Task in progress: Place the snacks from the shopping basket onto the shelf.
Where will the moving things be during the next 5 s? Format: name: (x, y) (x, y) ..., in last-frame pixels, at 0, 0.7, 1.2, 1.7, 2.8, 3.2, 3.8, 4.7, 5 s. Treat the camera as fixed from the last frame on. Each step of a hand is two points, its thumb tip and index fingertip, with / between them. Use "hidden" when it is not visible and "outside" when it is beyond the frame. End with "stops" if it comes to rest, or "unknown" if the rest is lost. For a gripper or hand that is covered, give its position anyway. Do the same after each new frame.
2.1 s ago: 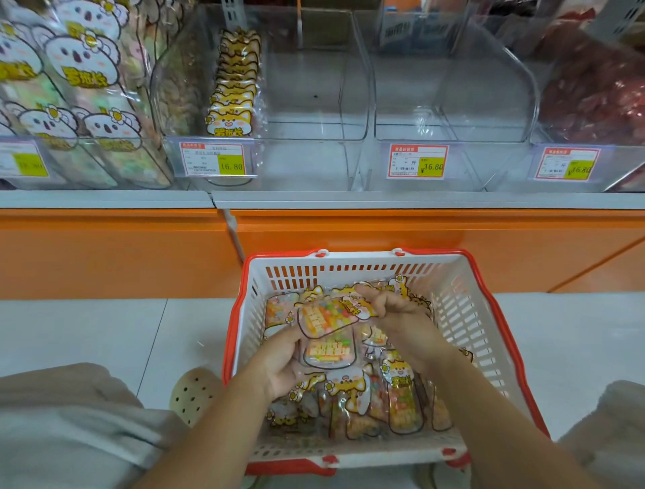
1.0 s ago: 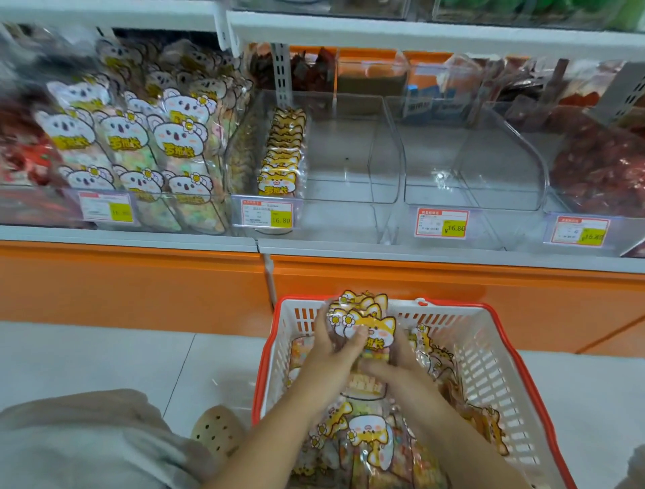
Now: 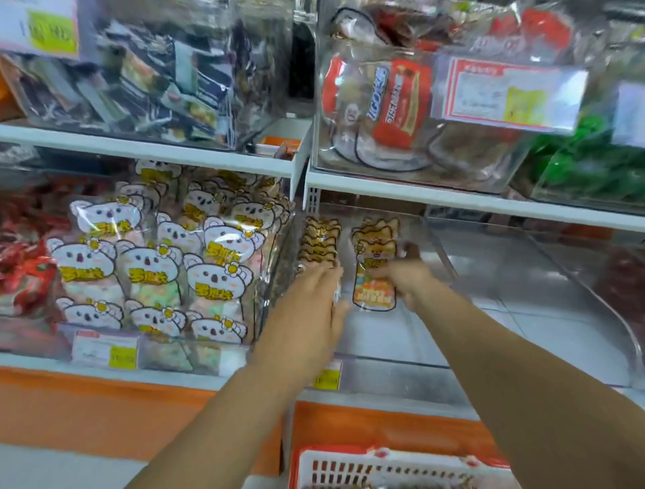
bunch of yellow cartoon candy packets: (374, 267) (363, 270) (361, 257) stops
left hand: (347, 295)/(342, 263) (323, 314)/(323, 281) (397, 411)/(400, 370) outside outside outside outside outside outside
right hand: (364, 279)/(384, 255) (352, 276)/(392, 257) (477, 399)/(477, 374) outside outside outside outside outside outside

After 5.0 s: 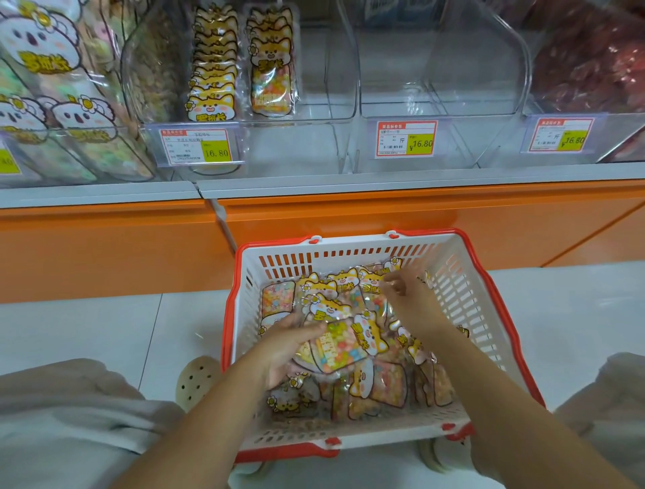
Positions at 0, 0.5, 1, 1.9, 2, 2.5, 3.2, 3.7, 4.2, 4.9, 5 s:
bunch of yellow cartoon candy packets: (338, 337) (307, 315) (338, 309) (272, 190) (253, 106) (275, 93) (272, 112) stops
left hand: (330, 324)/(317, 312) (290, 321)/(291, 314) (316, 312)/(313, 295) (257, 145)/(264, 165) (213, 74)/(239, 98) (190, 102)/(168, 50) (186, 100)/(174, 63) (186, 100)/(174, 65) (187, 102)/(174, 61) (191, 108)/(179, 62) (206, 124)/(203, 79)
right hand: (377, 284)/(381, 279) (356, 296)/(364, 299) (333, 313)/(350, 306) (258, 193)/(270, 167) (247, 124)/(260, 110) (260, 97)/(282, 81) (263, 122)/(306, 93) (289, 105)/(297, 112) (277, 122)/(281, 112) (269, 62)/(290, 50) (286, 53)/(286, 29)

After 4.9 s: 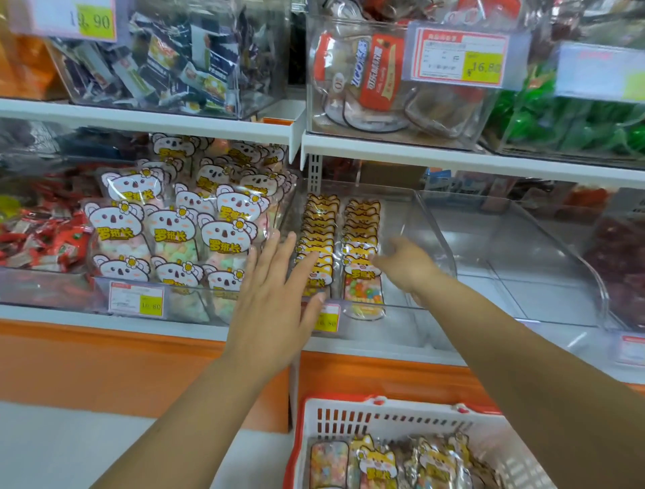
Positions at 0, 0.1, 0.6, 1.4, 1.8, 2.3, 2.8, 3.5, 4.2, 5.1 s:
bunch of yellow cartoon candy packets: hidden (379, 485) (379, 485) (379, 488) outside (412, 487) (355, 473) (374, 481) (390, 483) outside
left hand: (322, 292)/(316, 254) (336, 309)/(335, 271) outside/(393, 456) outside/(359, 442) outside/(369, 452) (420, 485)/(385, 455) (369, 472)/(363, 466) (375, 479)/(358, 462) (399, 474)/(373, 458) (391, 456)/(347, 441)
right hand: (374, 252)/(387, 241) (400, 259)/(399, 241) outside/(455, 474) (449, 460)/(452, 477) outside/(416, 468) (422, 482)/(426, 462) outside/(459, 465) (443, 455)/(444, 452) (444, 448)/(448, 448) outside/(442, 474)

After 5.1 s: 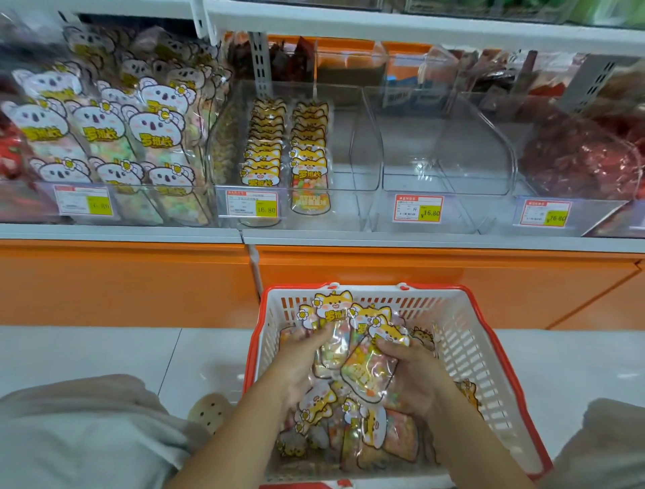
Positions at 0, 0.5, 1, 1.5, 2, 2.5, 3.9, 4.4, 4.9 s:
bunch of yellow cartoon candy packets: (357, 345) (349, 331) (319, 179) (298, 184) (293, 182) (299, 188) (308, 188) (312, 193) (312, 193)
left hand: (331, 314)/(303, 316) (345, 304)/(320, 287) (304, 153)/(302, 140) (231, 156)/(224, 113) (235, 171)/(231, 126) (232, 173)/(229, 128) (286, 175)/(284, 144) (329, 244)/(339, 231) (317, 415)/(314, 357)
right hand: (368, 348)/(383, 334) (346, 327)/(362, 305) (321, 197)/(318, 172) (300, 183)/(319, 180) (295, 179)/(316, 173) (283, 192)/(282, 165) (326, 184)/(334, 165) (360, 229)/(357, 210) (369, 423)/(372, 378)

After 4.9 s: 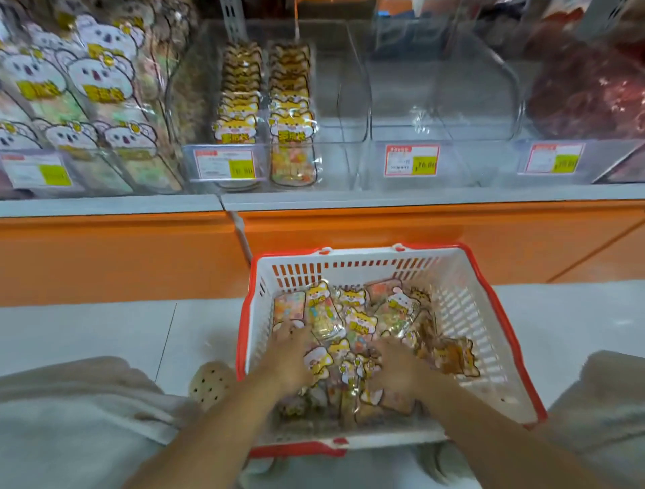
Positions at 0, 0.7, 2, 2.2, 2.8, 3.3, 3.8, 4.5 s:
bunch of yellow cartoon candy packets: hidden (363, 382) (348, 346) (350, 339) (343, 325) (327, 313) (328, 305) (280, 198)
yellow cartoon candy packet: hidden (393, 347) (389, 353) (396, 348) (402, 326) (352, 325) (359, 317) (348, 200)
left hand: (314, 378)/(309, 323) (357, 367)/(347, 327) (365, 348)/(341, 328) (360, 338)/(344, 324) (360, 328)/(347, 319) (353, 319)/(360, 324) (361, 316)/(339, 301) (305, 198)/(305, 185)
right hand: (365, 382)/(368, 340) (394, 313)/(400, 318) (379, 326)/(382, 321) (382, 321)/(387, 315) (399, 291)/(402, 287) (351, 321)/(350, 327) (361, 311)/(359, 310) (345, 179)/(346, 185)

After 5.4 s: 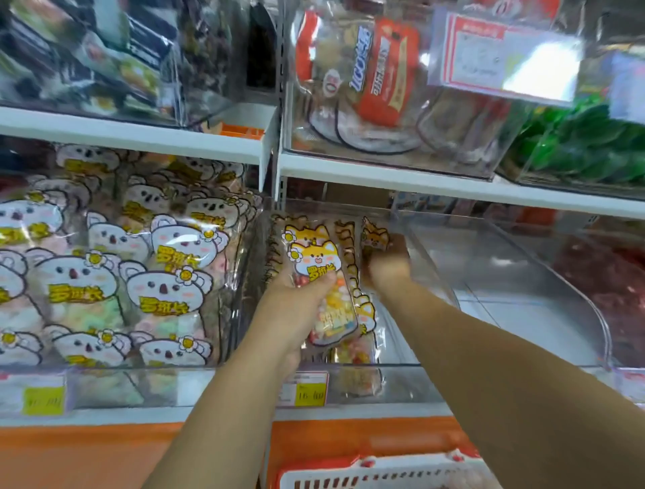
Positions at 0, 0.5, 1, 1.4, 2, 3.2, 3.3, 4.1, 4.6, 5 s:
bunch of yellow cartoon candy packets: (321, 286) (316, 287) (319, 287) (348, 290) (394, 269) (398, 307) (398, 307) (393, 296) (388, 301) (387, 298)
yellow cartoon candy packet: (375, 247) (384, 272) (382, 267) (373, 256) stops
left hand: (335, 271)/(329, 257) (329, 272)/(324, 257) (336, 274)/(330, 261) (368, 290)/(360, 273) (355, 305)/(347, 269) (352, 324)/(348, 302) (351, 324)/(347, 302) (351, 321)/(349, 299) stops
right hand: (370, 248)/(379, 233) (384, 251)/(366, 225) (375, 252)/(370, 231) (353, 246)/(346, 229) (402, 245)/(407, 226) (381, 279)/(402, 249) (378, 293)/(407, 257) (386, 282)/(399, 242) (395, 319)/(363, 279) (395, 308)/(366, 275)

